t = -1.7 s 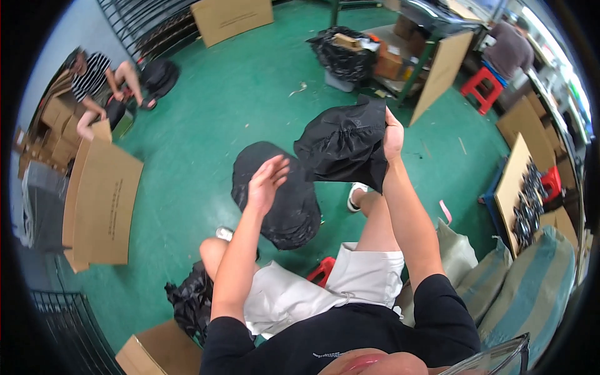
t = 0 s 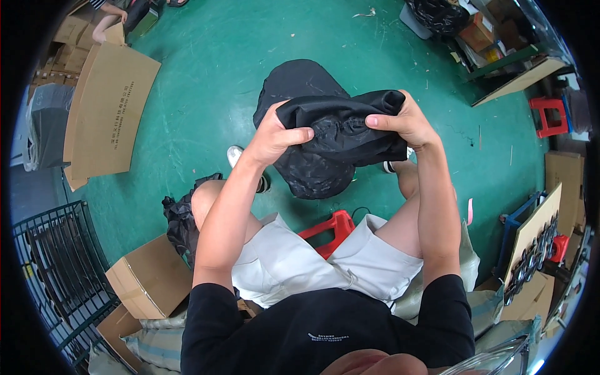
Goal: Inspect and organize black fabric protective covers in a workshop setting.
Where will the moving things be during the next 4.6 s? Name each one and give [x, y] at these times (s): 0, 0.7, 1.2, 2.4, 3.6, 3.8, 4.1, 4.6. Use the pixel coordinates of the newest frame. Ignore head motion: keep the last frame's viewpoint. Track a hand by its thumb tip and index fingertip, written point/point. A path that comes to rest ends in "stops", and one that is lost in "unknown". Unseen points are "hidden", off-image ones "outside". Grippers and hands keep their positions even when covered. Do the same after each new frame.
left hand: [313, 132]/[322, 108] [319, 125]/[330, 104] [326, 132]/[333, 105] [313, 108]/[329, 101] [319, 139]/[324, 114] [317, 137]/[322, 118] [315, 138]/[319, 122] [312, 144]/[312, 128]
right hand: [369, 124]/[365, 108] [363, 105]/[359, 104] [367, 105]/[363, 101] [371, 95]/[366, 96] [383, 93]/[376, 92] [384, 94]/[376, 91] [387, 96]/[377, 89] [389, 99]/[377, 87]

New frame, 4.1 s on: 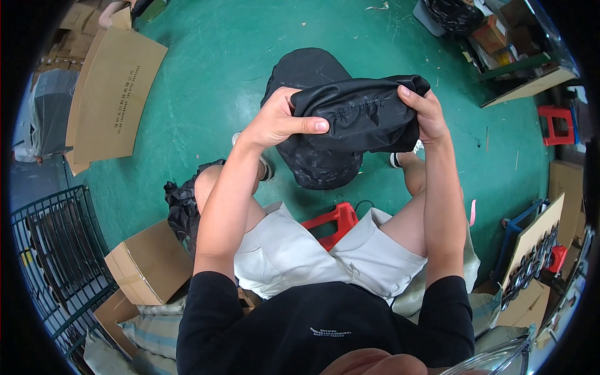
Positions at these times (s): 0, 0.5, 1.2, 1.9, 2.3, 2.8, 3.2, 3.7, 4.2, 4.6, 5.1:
bunch of black fabric covers: [360, 113] [359, 112] [358, 114] [358, 117] [366, 116] [357, 119] [355, 121] [345, 118] [351, 117] stops
left hand: [327, 127]/[331, 111] [323, 133]/[323, 117] [319, 146]/[322, 124] [319, 149]/[322, 126] [334, 134]/[336, 105] [334, 119]/[319, 108] [330, 122]/[326, 108] [319, 126]/[326, 94] [318, 144]/[325, 116] [311, 145]/[323, 107] [323, 131]/[336, 111]
right hand: [401, 89]/[391, 82] [403, 92]/[391, 80] [399, 116]/[391, 90] [400, 130]/[389, 96] [401, 102]/[390, 83] [397, 93]/[385, 78] [397, 92]/[386, 78] [383, 101]/[372, 82] [390, 127]/[376, 90] [390, 124]/[378, 86] [381, 88]/[369, 74]

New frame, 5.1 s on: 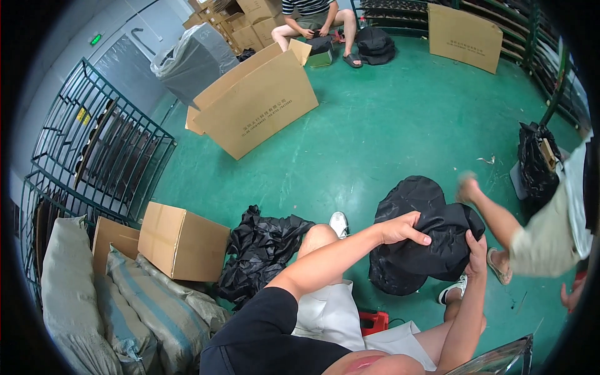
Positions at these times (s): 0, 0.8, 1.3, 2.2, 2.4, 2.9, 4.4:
bunch of black fabric covers: [442, 240] [438, 239] [444, 236] [440, 240] [439, 239] [434, 244] [420, 269]
left hand: [427, 244]/[438, 235] [426, 221]/[431, 217] [428, 225]/[436, 221] [429, 228]/[437, 218] [433, 240]/[442, 225] [435, 234]/[440, 221] [413, 252]/[414, 246]
right hand: [469, 232]/[465, 219] [469, 232]/[463, 226] [471, 240]/[471, 222] [464, 249]/[462, 225] [462, 247]/[463, 221] [455, 236]/[457, 220] [448, 270]/[454, 256]

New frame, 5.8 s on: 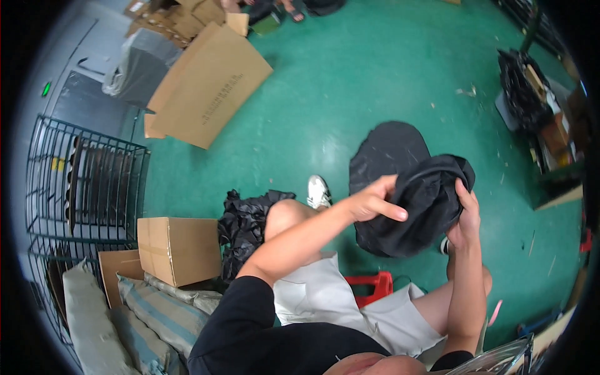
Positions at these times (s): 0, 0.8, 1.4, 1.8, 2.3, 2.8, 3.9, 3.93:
bunch of black fabric covers: [428, 203] [379, 274] [369, 297] [294, 0] [287, 26] stops
left hand: [403, 218]/[421, 185] [382, 277]/[389, 265] [368, 305]/[374, 300] [220, 15]/[223, 22] [266, 214]/[248, 205] [279, 254]/[260, 245] [274, 245]/[263, 238] [273, 243]/[263, 237]
right hand: [460, 178]/[447, 169] [458, 170]/[448, 167] [466, 173]/[456, 170] [478, 173]/[469, 170] [473, 182]/[467, 177] [461, 181]/[457, 179] [498, 238]/[499, 234] [498, 238]/[499, 235]

